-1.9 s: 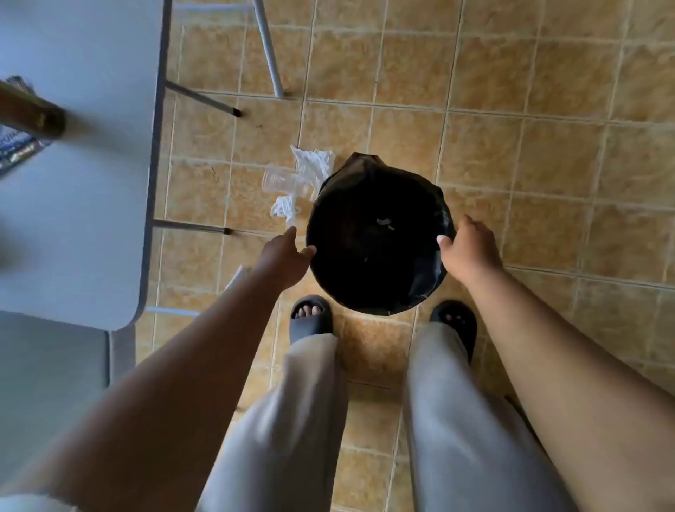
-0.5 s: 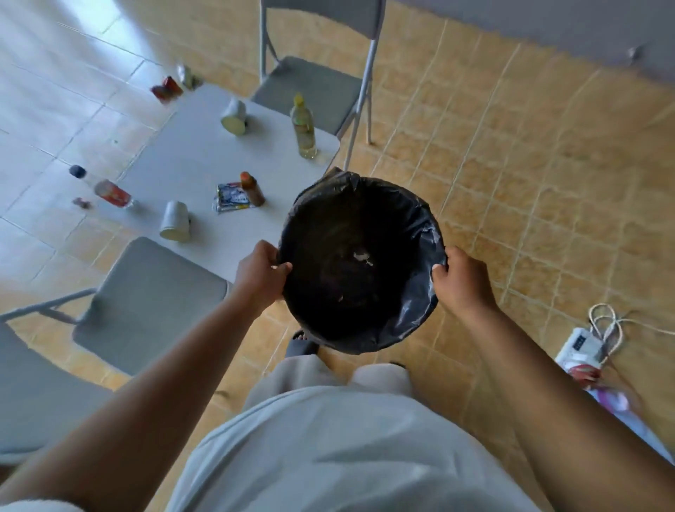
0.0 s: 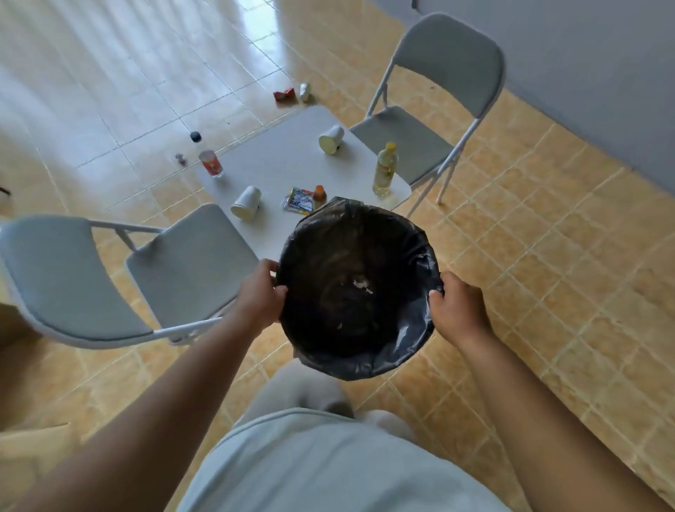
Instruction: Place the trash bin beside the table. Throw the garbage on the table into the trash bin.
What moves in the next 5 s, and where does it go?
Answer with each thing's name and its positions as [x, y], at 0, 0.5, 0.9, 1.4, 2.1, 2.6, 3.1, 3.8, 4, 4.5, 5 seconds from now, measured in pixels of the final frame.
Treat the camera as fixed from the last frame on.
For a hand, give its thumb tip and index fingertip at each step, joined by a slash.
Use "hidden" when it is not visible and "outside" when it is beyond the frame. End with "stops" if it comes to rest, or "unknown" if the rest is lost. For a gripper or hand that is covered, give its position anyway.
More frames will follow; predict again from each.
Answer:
trash bin with black liner: [359, 287] [308, 236] [270, 222] [270, 218] [281, 213] stops
small brown bottle with yellow label: [320, 195] hidden hidden hidden hidden hidden hidden [282, 121] [271, 173] [300, 239] [287, 246]
left hand: [278, 288]/[281, 273] [241, 254]/[242, 242] [214, 254]/[210, 244] [233, 264]/[223, 258] [261, 262]/[253, 257] [271, 238]/[231, 241] stops
right hand: [439, 290]/[435, 294] [374, 225]/[368, 227] [329, 194]/[327, 197] [309, 173]/[304, 178] [303, 167]/[300, 174] [302, 155]/[300, 162] [324, 193]/[313, 190] [289, 102]/[281, 91] [268, 157]/[263, 155] [277, 226]/[286, 231] [264, 163]/[258, 165]

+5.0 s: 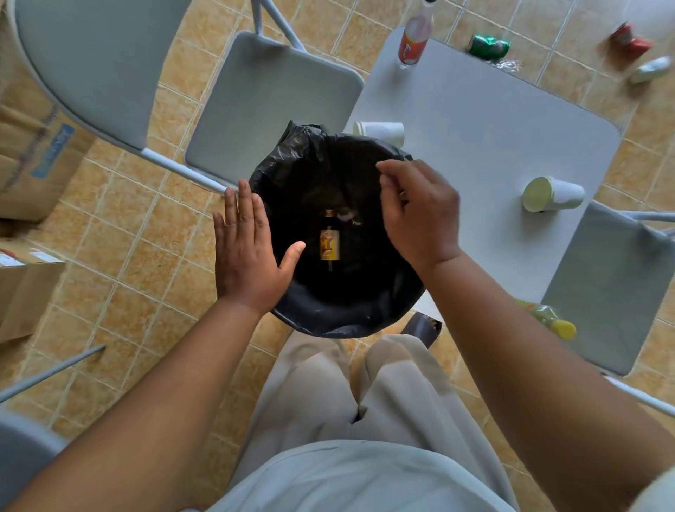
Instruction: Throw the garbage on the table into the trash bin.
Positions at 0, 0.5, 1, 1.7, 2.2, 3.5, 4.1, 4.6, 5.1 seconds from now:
trash bin with black liner: [337, 232] [339, 232] [336, 230] [335, 234] [338, 231] [348, 233] [358, 218] [352, 219] [365, 212]
colorful gum wrapper: [434, 206] [434, 206] [429, 197] [342, 207] [339, 231] stops
white paper cup: [380, 133] [380, 133] [380, 133] [380, 133] [380, 133] [394, 69] [368, 210] [369, 229] [369, 229]
left hand: [298, 239]/[251, 194] [294, 241]/[251, 194] [290, 238]/[249, 193] [283, 238]/[247, 196] [288, 238]/[252, 195] [292, 237]/[252, 195] [305, 216]/[269, 172] [306, 215]/[270, 170] [311, 206]/[278, 159]
right hand: [393, 171]/[387, 161] [432, 219]/[446, 220] [436, 221]/[443, 218] [376, 220]/[376, 191] [380, 171]/[378, 149] [393, 100]/[416, 57] [364, 204]/[386, 188] [381, 155]/[391, 123] [418, 7]/outside

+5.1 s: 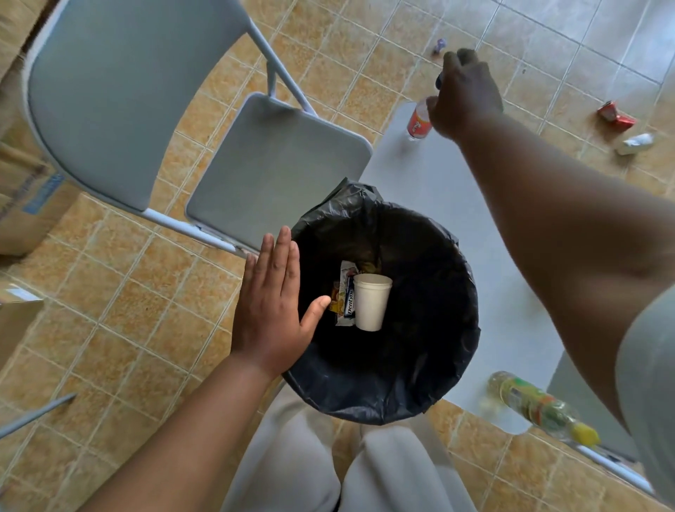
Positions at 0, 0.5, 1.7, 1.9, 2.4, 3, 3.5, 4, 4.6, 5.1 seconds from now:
trash bin with black liner: [380, 304] [377, 301] [422, 306] [461, 308] [514, 311] [517, 310] [521, 311] stops
white paper cup with print: [561, 272] [561, 272] [561, 272] [561, 272] [561, 272] [619, 279] outside [511, 336] [509, 343] [509, 343]
clear bottle with red label and black cap: [422, 118] [422, 131] [397, 281] stops
green tea bottle with yellow cap: [540, 406] [540, 406] [540, 406] [540, 406] [540, 406] [540, 406] [540, 406] [540, 406] [540, 406] [583, 408]
left hand: [322, 294]/[290, 242] [321, 292]/[290, 242] [369, 301]/[336, 249] [410, 298]/[380, 245] [468, 298]/[441, 244] [470, 296]/[447, 243] stops
right hand: [436, 100]/[449, 69] [440, 129]/[444, 118] [417, 290]/[431, 256] [520, 308]/[536, 278] [615, 291]/[620, 275] [575, 291]/[563, 249] outside [535, 337]/[586, 304] [650, 411]/[643, 391] [600, 421]/[629, 414]

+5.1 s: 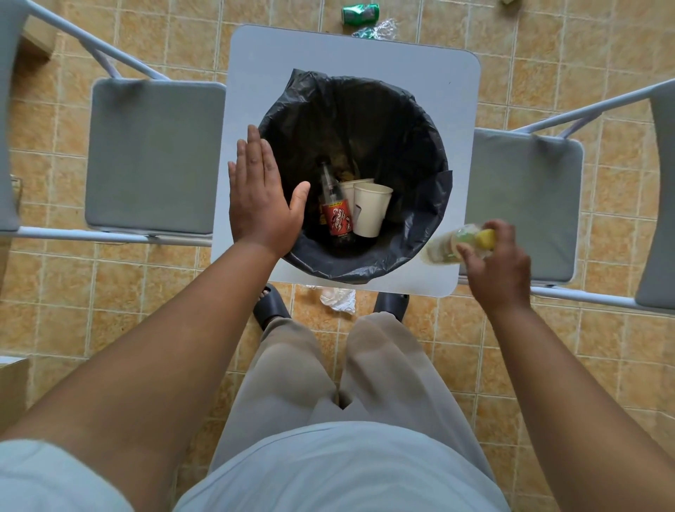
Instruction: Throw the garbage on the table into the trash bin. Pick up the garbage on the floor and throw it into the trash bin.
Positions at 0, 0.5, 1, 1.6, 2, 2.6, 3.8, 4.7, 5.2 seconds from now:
trash bin with black liner: [354, 177] [353, 176] [354, 174] [350, 177] [340, 188] [342, 349] [308, 408] [385, 356] [384, 357]
green tea bottle with yellow cap: [460, 244] [480, 121] [335, 183] [367, 350] stops
left hand: [301, 179]/[261, 140] [298, 176]/[261, 140] [299, 178]/[261, 140] [294, 182]/[261, 141] [261, 193]/[265, 137] [264, 289]/[302, 252] [285, 363]/[318, 357] [376, 317]/[398, 315] [379, 327]/[399, 314]
right hand: [462, 246]/[485, 230] [544, 75]/[562, 57] [335, 140]/[344, 135] [420, 181]/[437, 141] [435, 210]/[442, 161] [407, 436]/[445, 406] [315, 468]/[341, 460] [401, 395]/[419, 389] [402, 388]/[419, 389]

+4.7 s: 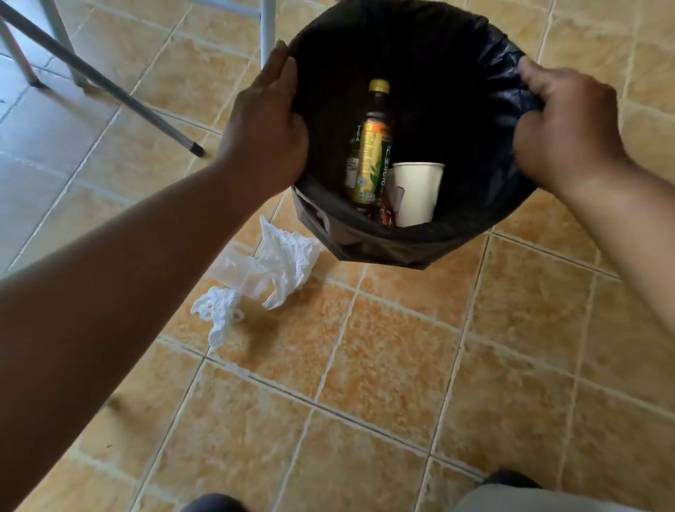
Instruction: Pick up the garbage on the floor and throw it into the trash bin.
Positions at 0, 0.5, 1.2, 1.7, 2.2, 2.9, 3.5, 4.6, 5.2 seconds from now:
clear plastic cup: [238, 272] [238, 272] [238, 272] [238, 272] [229, 264] [316, 73] [343, 166] stops
large crumpled white tissue: [287, 260] [287, 260] [287, 260] [287, 260] [287, 260] [287, 260] [287, 260] [243, 152] [422, 69]
left hand: [284, 115]/[292, 47] [317, 117]/[291, 45] [312, 106]/[286, 50] [224, 155]/[217, 160] [210, 247]/[202, 234] [269, 26]/outside [262, 184]/[255, 170] [236, 153]/[243, 134] [420, 94]/[414, 31]
right hand: [540, 113]/[531, 60] [521, 107]/[530, 60] [343, 286]/[344, 198] [351, 275]/[346, 196] stops

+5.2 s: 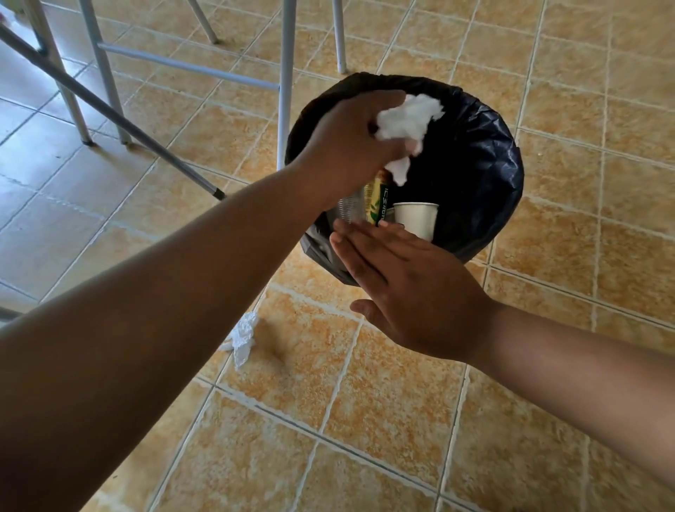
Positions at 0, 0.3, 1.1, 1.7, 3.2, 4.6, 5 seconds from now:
large crumpled white tissue: [407, 127] [421, 209] stops
small crumpled white tissue: [242, 337] [242, 337] [242, 337] [239, 339] [443, 190] stops
left hand: [406, 145]/[400, 99] [381, 162]/[382, 123] [269, 196]/[260, 174] [242, 328]/[245, 317] [336, 156]/[310, 111] [298, 188]/[311, 121] unknown
right hand: [352, 296]/[343, 228] [355, 296]/[345, 228] [355, 294]/[347, 227] [355, 295]/[346, 227] [357, 295]/[347, 224] [504, 166]/[501, 118] unknown

